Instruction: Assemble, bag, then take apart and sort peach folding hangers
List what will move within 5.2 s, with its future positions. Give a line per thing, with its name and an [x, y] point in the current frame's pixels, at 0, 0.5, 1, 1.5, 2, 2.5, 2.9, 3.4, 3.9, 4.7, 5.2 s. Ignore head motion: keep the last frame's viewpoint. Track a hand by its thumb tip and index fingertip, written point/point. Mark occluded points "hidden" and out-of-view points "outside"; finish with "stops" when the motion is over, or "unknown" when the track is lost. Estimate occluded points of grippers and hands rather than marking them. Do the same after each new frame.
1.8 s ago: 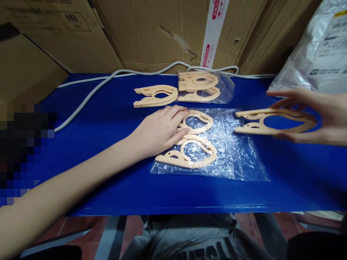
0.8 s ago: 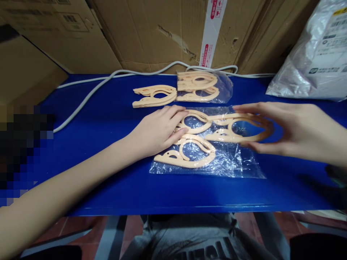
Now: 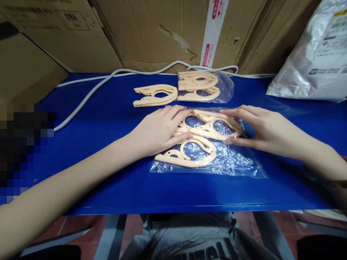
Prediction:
clear plastic bag of peach hangers: [207, 143] [207, 143] [205, 144] [203, 143] [222, 152] [220, 150] [216, 145] [210, 140] stops
peach folding hanger: [211, 126] [209, 126] [203, 126] [195, 125] [206, 132] [203, 131] [199, 128] [195, 122] [193, 121] stops
left hand: [196, 135]/[191, 112] [194, 134]/[190, 112] [193, 133]/[189, 112] [193, 134]/[191, 113] [200, 147]/[199, 119] [199, 147]/[198, 119] [196, 143]/[195, 117] [190, 133]/[193, 111] [189, 133]/[192, 109] [189, 136]/[193, 101] [182, 136]/[187, 108]
right hand: [227, 141]/[219, 112] [226, 140]/[217, 110] [217, 139]/[210, 110] [208, 139]/[201, 110] [229, 143]/[213, 113] [223, 140]/[212, 110] [219, 134]/[211, 112] [221, 127]/[215, 103] [216, 125]/[212, 106] stops

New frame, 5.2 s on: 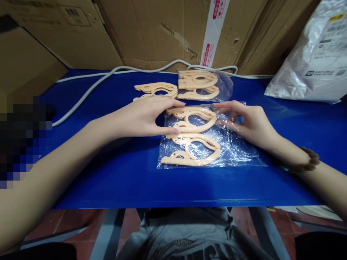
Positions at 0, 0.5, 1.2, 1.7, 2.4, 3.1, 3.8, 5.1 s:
peach folding hanger: [156, 91] [156, 91] [156, 91] [156, 92] [196, 111] [211, 138] [270, 125] [197, 147]
left hand: [182, 133]/[187, 106] [181, 131]/[188, 104] [182, 130]/[185, 101] [160, 104]/[153, 83] [193, 129]/[188, 89] [210, 160]/[217, 113] [175, 163]/[196, 118] [165, 159]/[194, 122]
right hand: [217, 122]/[212, 107] [219, 122]/[212, 107] [220, 124]/[212, 107] [220, 130]/[211, 108] [226, 125]/[222, 98] [213, 163]/[203, 114] [271, 140]/[253, 111] [225, 157]/[208, 135]

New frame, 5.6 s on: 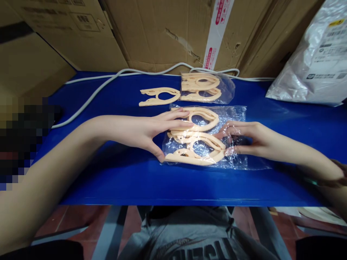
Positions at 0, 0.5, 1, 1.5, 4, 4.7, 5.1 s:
peach folding hanger: [160, 97] [160, 97] [160, 97] [160, 97] [264, 124] [217, 132] [216, 133]
left hand: [172, 158]/[196, 124] [169, 159]/[195, 123] [170, 159]/[195, 122] [173, 109]/[177, 93] [207, 151]/[211, 106] [205, 143]/[207, 113] [205, 142]/[208, 116]
right hand: [227, 151]/[214, 141] [225, 149]/[209, 143] [224, 146]/[208, 135] [225, 151]/[210, 134] [264, 139]/[249, 109] [232, 148]/[219, 110] [231, 145]/[219, 112]

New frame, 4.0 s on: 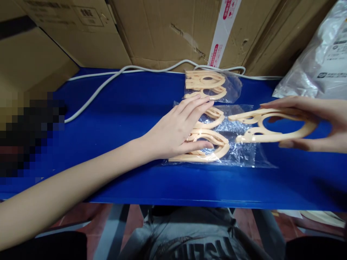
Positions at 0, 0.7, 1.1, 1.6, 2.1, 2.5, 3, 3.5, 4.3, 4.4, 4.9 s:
clear plastic bag of peach hangers: [215, 136] [214, 138] [214, 137] [214, 136] [214, 136] [215, 137] [214, 137] [214, 137] [212, 140] [214, 145] [222, 154]
peach folding hanger: [274, 125] [223, 133] [222, 133] [222, 131] [221, 131] [215, 132] [213, 132] [213, 132] [211, 135] [214, 138] hidden
left hand: [213, 152]/[217, 105] [210, 143]/[213, 112] [211, 142]/[214, 116] [209, 140]/[215, 113] [208, 140]/[215, 113] [209, 141]/[214, 116] [209, 142]/[213, 119] [209, 143]/[211, 119] [201, 143]/[219, 126] [202, 150]/[220, 137] [209, 182]/[236, 166]
right hand: [272, 140]/[257, 110] [238, 149]/[225, 110] [237, 146]/[225, 112] [231, 147]/[220, 110] [241, 145]/[228, 112] [231, 146]/[221, 114] [235, 145]/[222, 114] [248, 124]/[232, 117] [247, 115]/[244, 117] [248, 114]/[247, 115] [239, 122]/[242, 124]

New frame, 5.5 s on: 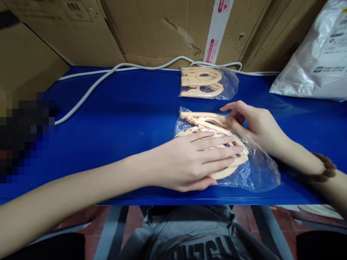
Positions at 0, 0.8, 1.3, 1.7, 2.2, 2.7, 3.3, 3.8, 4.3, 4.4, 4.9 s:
clear plastic bag of peach hangers: [221, 151] [220, 151] [221, 151] [220, 152] [219, 151] [217, 149] [213, 148] stops
left hand: [217, 177]/[237, 160] [217, 179]/[233, 159] [214, 183]/[233, 159] [213, 183]/[234, 161] [213, 183]/[233, 161] [213, 182]/[232, 159] [209, 178]/[235, 162] [211, 180]/[234, 158] [213, 179]/[223, 167] [214, 179]/[221, 166] [213, 178]/[235, 165]
right hand: [227, 119]/[220, 113] [233, 120]/[229, 105] [250, 127]/[234, 118] [245, 135]/[239, 134] [241, 126]/[231, 121] [237, 140]/[225, 126] [229, 144]/[215, 129] [223, 137]/[213, 121] [221, 136]/[212, 120] [221, 136]/[211, 119] [222, 135]/[209, 115]

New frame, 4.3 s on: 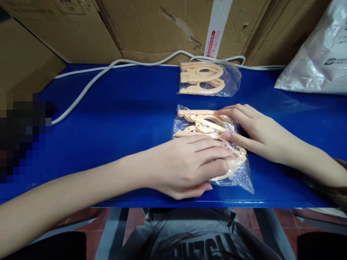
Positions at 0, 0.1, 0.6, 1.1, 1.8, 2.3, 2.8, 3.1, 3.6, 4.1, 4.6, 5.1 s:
clear plastic bag of peach hangers: [212, 147] [212, 148] [212, 147] [217, 143] [278, 49] [212, 66] [210, 67] [209, 70] [208, 72] [209, 68] [210, 72] [210, 72]
left hand: [213, 181]/[224, 168] [214, 181]/[222, 167] [213, 180]/[237, 166] [223, 179]/[242, 170] [297, 89]/[310, 85] [222, 85]/[234, 82] [220, 82]/[225, 80] [217, 86]/[224, 78] [217, 84]/[226, 71] [212, 114]/[223, 83] [208, 133]/[207, 107] unknown
right hand: [222, 136]/[213, 118] [223, 136]/[211, 117] [223, 135]/[209, 113] [227, 120]/[226, 94] [288, 6]/[281, 17] [212, 44]/[216, 43] [238, 46]/[239, 28] [222, 55]/[216, 60] [217, 51]/[219, 47] [239, 67]/[232, 61] [214, 130]/[208, 107] [214, 131]/[206, 109]

